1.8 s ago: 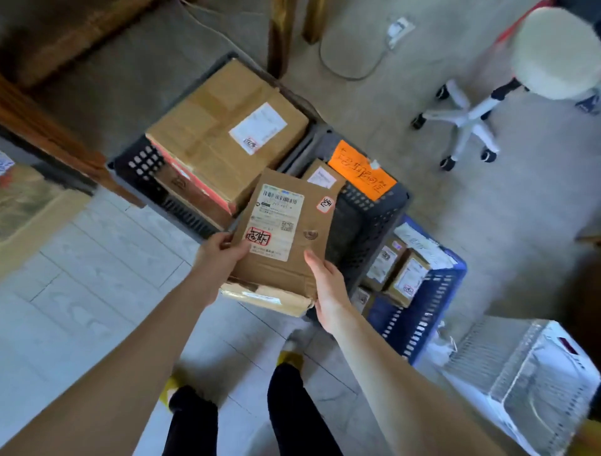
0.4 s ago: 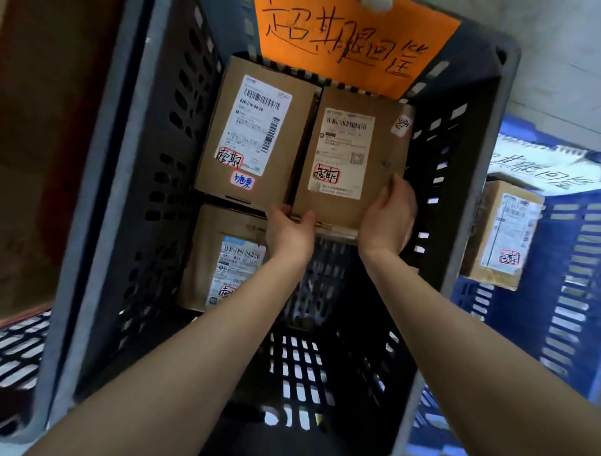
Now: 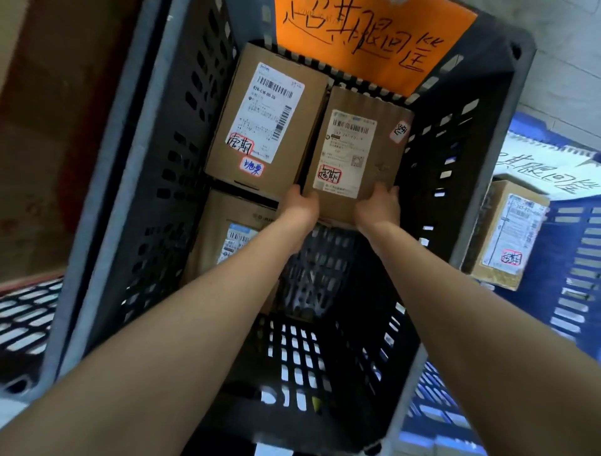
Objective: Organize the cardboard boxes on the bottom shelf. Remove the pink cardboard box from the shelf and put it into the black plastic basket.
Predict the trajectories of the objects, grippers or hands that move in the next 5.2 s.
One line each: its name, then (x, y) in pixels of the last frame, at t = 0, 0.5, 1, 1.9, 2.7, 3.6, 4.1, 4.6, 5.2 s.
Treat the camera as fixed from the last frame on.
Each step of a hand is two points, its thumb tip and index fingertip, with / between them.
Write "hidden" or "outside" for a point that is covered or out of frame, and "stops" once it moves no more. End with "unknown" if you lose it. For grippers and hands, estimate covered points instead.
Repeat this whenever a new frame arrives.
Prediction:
pink cardboard box: hidden hidden outside outside outside outside outside (298, 371) (319, 292)
right hand: (366, 201)/(375, 183) (188, 253)/(252, 210) unknown

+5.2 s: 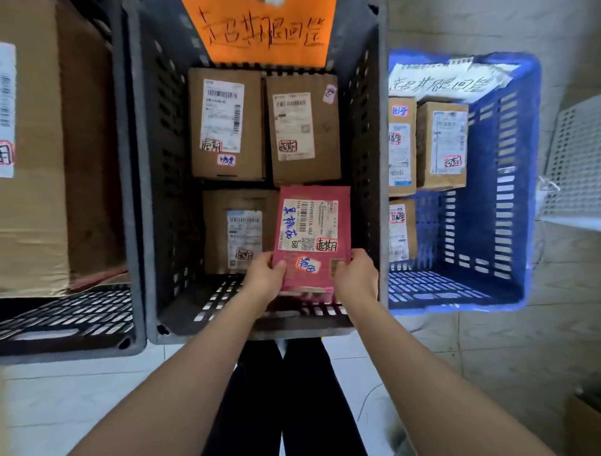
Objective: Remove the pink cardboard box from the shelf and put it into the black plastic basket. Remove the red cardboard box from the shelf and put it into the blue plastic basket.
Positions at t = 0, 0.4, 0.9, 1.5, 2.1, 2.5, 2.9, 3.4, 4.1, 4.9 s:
left hand: (283, 257)/(282, 252) (287, 255)/(284, 245) (261, 249)/(259, 250) unknown
right hand: (347, 261)/(343, 257) (326, 251)/(331, 249) (336, 238)/(340, 226) unknown

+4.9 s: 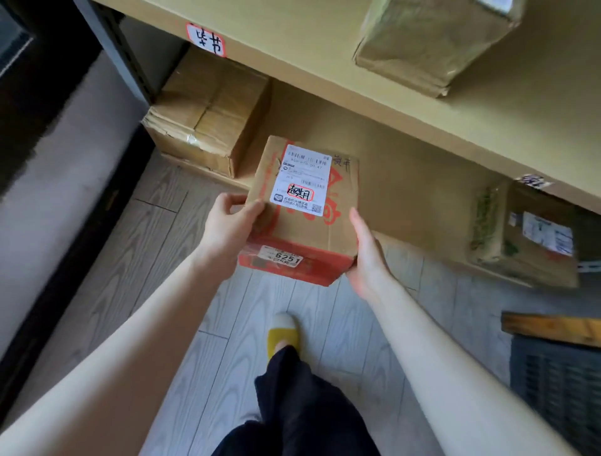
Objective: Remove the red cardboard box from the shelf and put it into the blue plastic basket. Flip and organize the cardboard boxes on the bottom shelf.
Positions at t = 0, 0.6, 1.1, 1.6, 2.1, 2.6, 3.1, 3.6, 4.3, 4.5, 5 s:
red and brown cardboard box: (302, 209) outside outside outside outside outside outside outside hidden hidden hidden
left hand: (261, 200)/(254, 199) outside outside outside outside outside outside outside unknown
right hand: (345, 208)/(328, 213) outside outside outside outside outside outside outside outside outside (284, 232)/(290, 231)

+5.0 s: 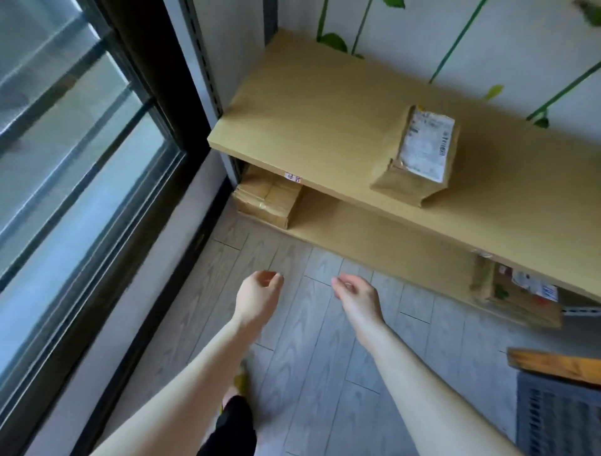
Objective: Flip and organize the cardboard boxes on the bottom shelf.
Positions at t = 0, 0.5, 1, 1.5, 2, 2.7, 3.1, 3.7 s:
worn taped brown cardboard box: (268, 196) (268, 196) (271, 194) (276, 213) (296, 221) (303, 235) (281, 207) (270, 189)
left hand: (277, 270)/(281, 273) (251, 218)/(246, 221) (253, 204)/(239, 196) (246, 213)/(248, 213) (270, 231)/(272, 232) (275, 241)/(274, 235) (251, 205)/(250, 203) (238, 198)/(231, 196)
right hand: (331, 280)/(333, 278) (285, 224)/(291, 216) (278, 210)/(284, 198) (304, 235)/(306, 226) (306, 223)/(313, 214) (329, 251)/(323, 245) (293, 221)/(292, 218) (289, 205)/(297, 198)

